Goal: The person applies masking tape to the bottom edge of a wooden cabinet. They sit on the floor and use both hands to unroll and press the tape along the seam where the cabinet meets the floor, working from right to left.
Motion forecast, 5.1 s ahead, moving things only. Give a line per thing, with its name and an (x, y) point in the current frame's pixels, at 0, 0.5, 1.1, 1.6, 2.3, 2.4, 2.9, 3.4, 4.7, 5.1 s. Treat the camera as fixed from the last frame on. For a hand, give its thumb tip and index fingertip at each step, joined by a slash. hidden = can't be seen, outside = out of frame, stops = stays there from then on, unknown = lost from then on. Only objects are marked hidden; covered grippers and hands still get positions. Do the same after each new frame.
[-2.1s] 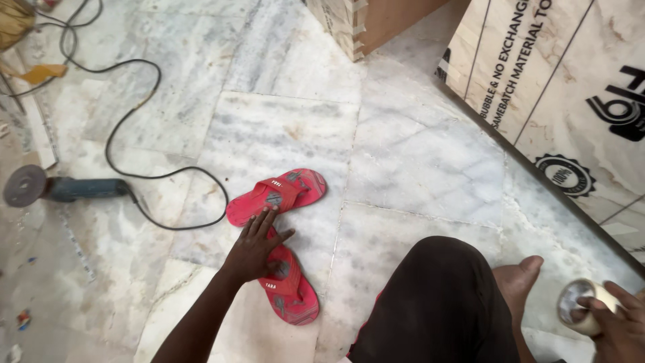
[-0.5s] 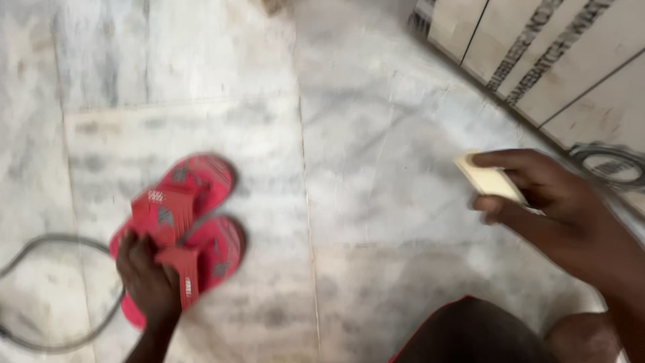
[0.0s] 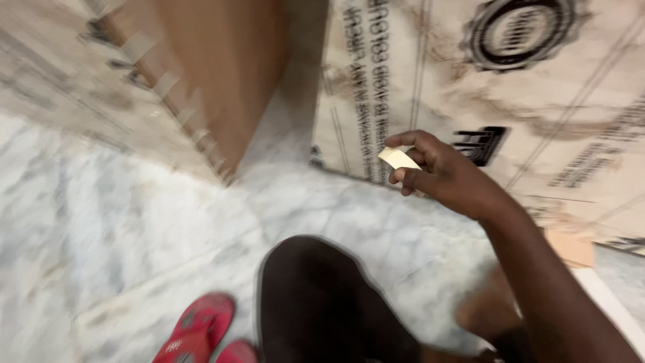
roll of masking tape: (402, 165) (518, 177) (488, 157) (484, 158) (482, 171) (484, 167) (489, 178) (475, 175) (469, 173) (469, 171)
right hand: (401, 180)/(390, 148) (516, 174)/(522, 150) (484, 168)/(482, 161) (486, 156)/(490, 148) (486, 157)/(483, 155) (488, 155)/(480, 158) (496, 153)/(481, 159) (476, 151)/(468, 154) (478, 146)/(468, 152) (478, 144)/(469, 153)

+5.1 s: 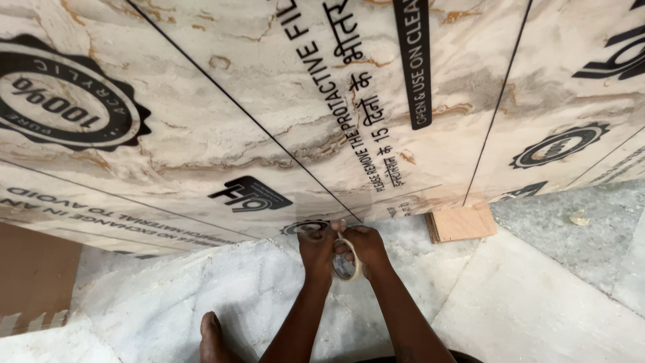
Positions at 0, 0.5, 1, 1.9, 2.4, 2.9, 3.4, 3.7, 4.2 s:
roll of masking tape: (347, 259) (349, 256) (353, 263) (354, 253) (353, 249) (354, 246) (354, 242) stops
left hand: (340, 222)/(329, 234) (343, 220)/(321, 224) (347, 215)/(324, 222) (333, 231)/(335, 227) stops
right hand: (341, 228)/(341, 238) (344, 226)/(340, 235) (348, 233)/(343, 240) (351, 223)/(348, 228) (350, 225)/(348, 229) (355, 221)/(350, 227) (354, 220)/(350, 228) (356, 219)/(355, 224) (366, 223)/(360, 224)

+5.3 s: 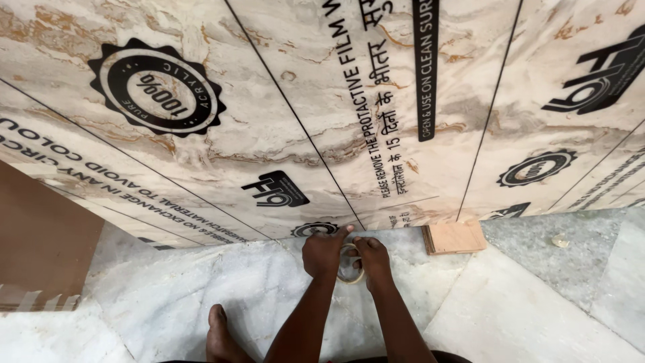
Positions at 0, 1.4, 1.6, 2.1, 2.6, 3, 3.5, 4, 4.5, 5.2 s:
roll of masking tape: (351, 263) (346, 272) (347, 272) (346, 271) (345, 271) (347, 273) (346, 277) (349, 282) (349, 271) (356, 268)
left hand: (353, 228)/(337, 249) (340, 245)/(341, 242) (340, 248)/(342, 238) (341, 242)/(325, 254) (347, 238)/(320, 243) (348, 236)/(322, 246) (349, 234)/(321, 242) (349, 233)/(321, 243) (349, 234)/(321, 244) (352, 240)/(353, 245)
right hand: (357, 238)/(353, 242) (348, 244)/(340, 248) (348, 244)/(340, 248) (348, 240)/(341, 245) (347, 239)/(340, 247) (347, 241)/(341, 248) (346, 249)/(343, 254) (346, 252)/(341, 262) (347, 242)/(343, 253) (352, 238)/(353, 250)

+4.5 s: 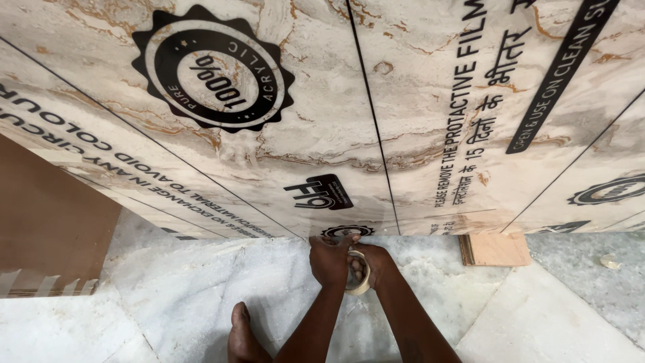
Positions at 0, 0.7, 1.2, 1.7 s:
roll of masking tape: (357, 272) (365, 270) (364, 252) (360, 252)
left hand: (359, 235)/(330, 244) (363, 242)/(364, 247) (352, 238)/(351, 240) (354, 239)/(352, 240)
right hand: (355, 243)/(352, 254) (361, 239)/(362, 251) (364, 234)/(359, 242) (362, 235)/(360, 241)

